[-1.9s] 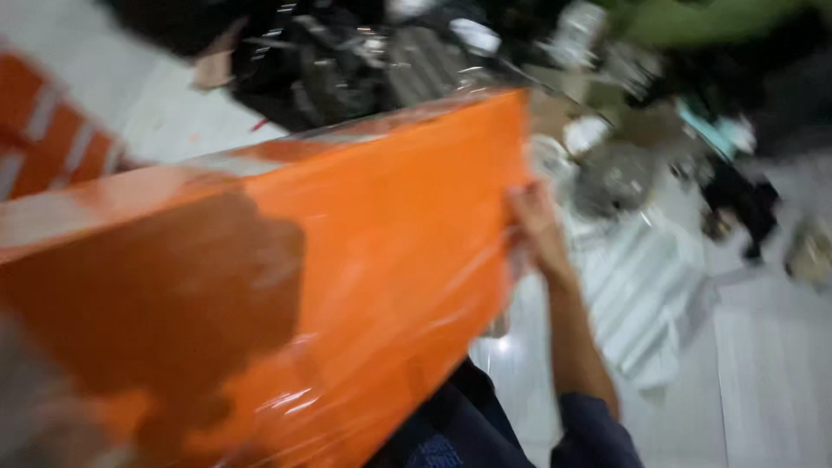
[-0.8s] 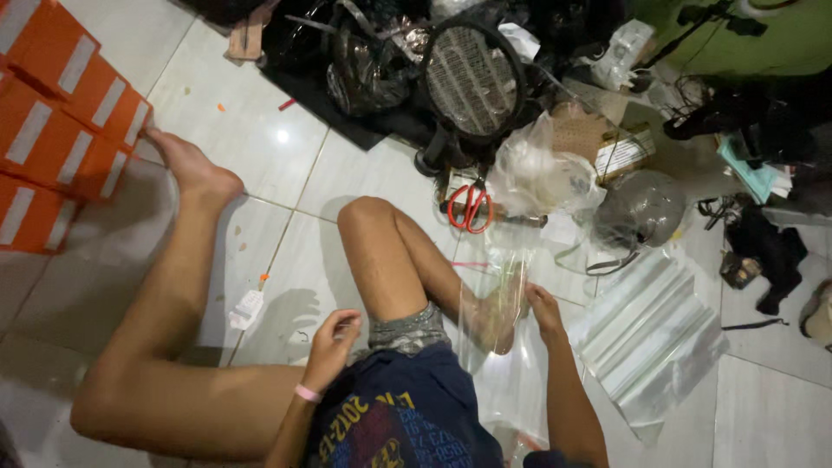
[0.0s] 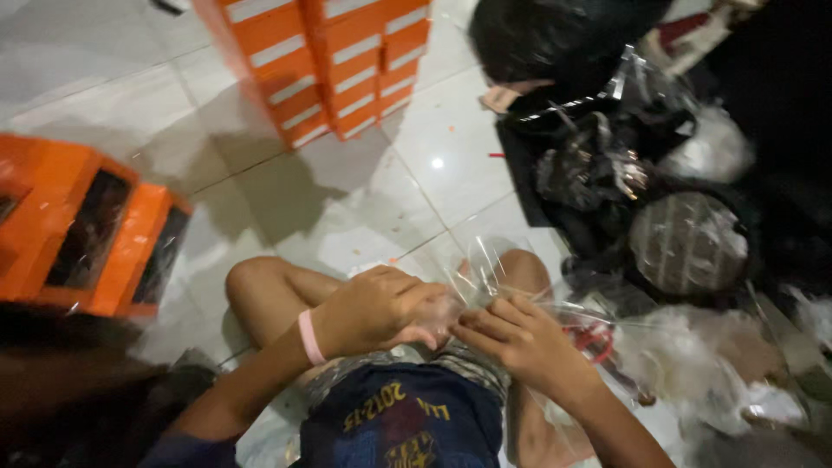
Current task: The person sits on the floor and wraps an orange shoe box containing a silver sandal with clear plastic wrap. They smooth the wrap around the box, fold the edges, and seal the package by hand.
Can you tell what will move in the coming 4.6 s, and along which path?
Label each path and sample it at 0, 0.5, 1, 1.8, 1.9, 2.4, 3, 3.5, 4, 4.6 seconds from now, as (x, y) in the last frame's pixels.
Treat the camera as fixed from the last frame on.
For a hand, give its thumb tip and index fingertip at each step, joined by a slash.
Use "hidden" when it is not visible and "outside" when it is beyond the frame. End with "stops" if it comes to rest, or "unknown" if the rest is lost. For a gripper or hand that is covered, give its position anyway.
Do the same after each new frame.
clear plastic bag: (501, 299) (385, 261) (370, 252) (359, 258) (356, 255) (387, 278) (362, 258) (352, 242) (352, 228) (344, 239)
left hand: (434, 342)/(447, 292) (383, 272)/(387, 263) (368, 258)/(370, 254) (363, 245)/(353, 246) (363, 242)/(362, 240) (361, 243)/(369, 236) (360, 241)/(365, 238) (364, 249)/(361, 242) (362, 242)/(371, 226) (317, 206)/(318, 183)
right hand: (485, 343)/(454, 321) (427, 267)/(415, 252) (414, 254)/(389, 247) (411, 240)/(403, 234) (417, 241)/(390, 229) (408, 241)/(388, 234) (379, 241)/(390, 236) (401, 244)/(372, 232) (381, 236)/(369, 231) (409, 315)/(398, 306)

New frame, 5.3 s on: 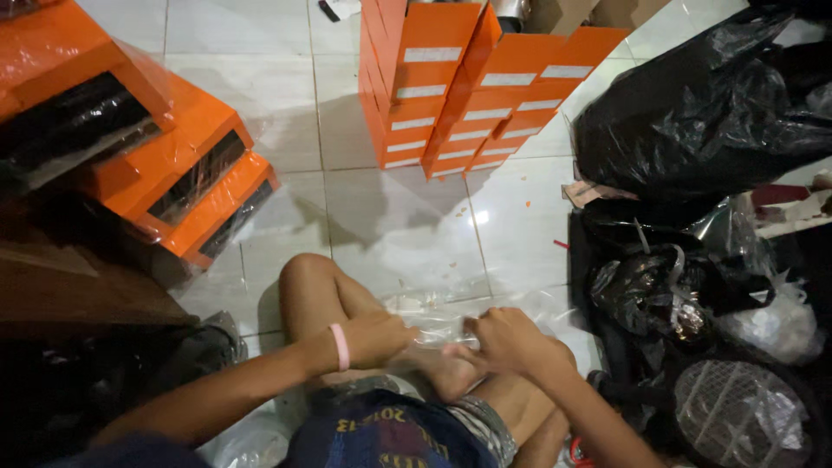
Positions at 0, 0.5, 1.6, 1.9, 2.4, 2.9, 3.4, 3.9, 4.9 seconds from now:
clear plastic bag: (449, 322) (440, 310) (440, 285) (442, 299) (381, 303) (367, 200) (367, 200) (367, 200) (443, 328)
stack of orange shoe boxes with silver sandal in the top one: (410, 83) (410, 83) (410, 83) (410, 83) (410, 83) (422, 24) (420, 10) (456, 164) (512, 257)
left hand: (401, 345)/(402, 335) (381, 344)/(383, 319) (403, 342)/(415, 326) (361, 288)/(366, 282) (319, 284)/(340, 265) (399, 67)/(407, 16) (413, 46)/outside (453, 248)/(464, 209) (414, 270)/(414, 259)
right hand: (456, 353)/(478, 337) (481, 324)/(463, 296) (445, 392)/(451, 336) (505, 340)/(508, 306) (437, 272)/(431, 251) (366, 131)/(394, 115) (370, 140)/(419, 130) (434, 269)/(439, 247) (512, 348)/(522, 332)

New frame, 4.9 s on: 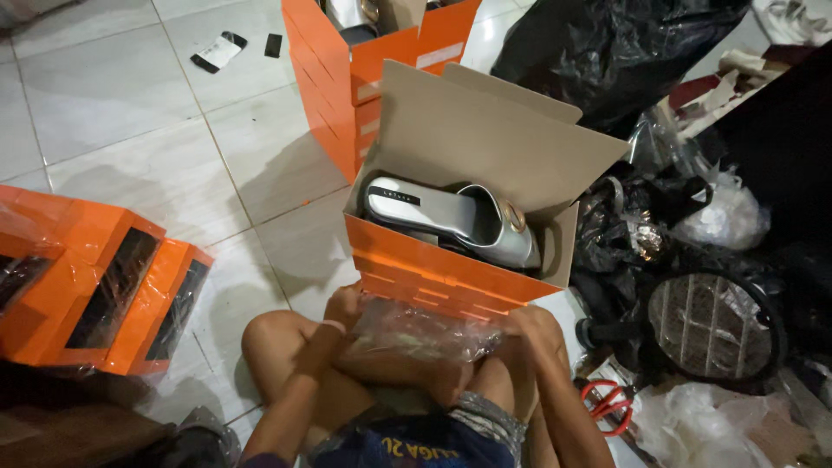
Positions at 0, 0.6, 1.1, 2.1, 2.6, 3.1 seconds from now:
clear plastic bag: (422, 335) (442, 352) (472, 353) stops
left hand: (377, 290)/(374, 279) (383, 282)/(375, 267) (382, 275)/(352, 218) (396, 242)/(380, 199) (385, 227)/(383, 210) (455, 280)/(472, 254)
right hand: (498, 326)/(503, 307) (505, 295)/(512, 288) (571, 291)/(591, 250) (541, 280)/(553, 240) (533, 276)/(542, 261) (535, 275)/(539, 268)

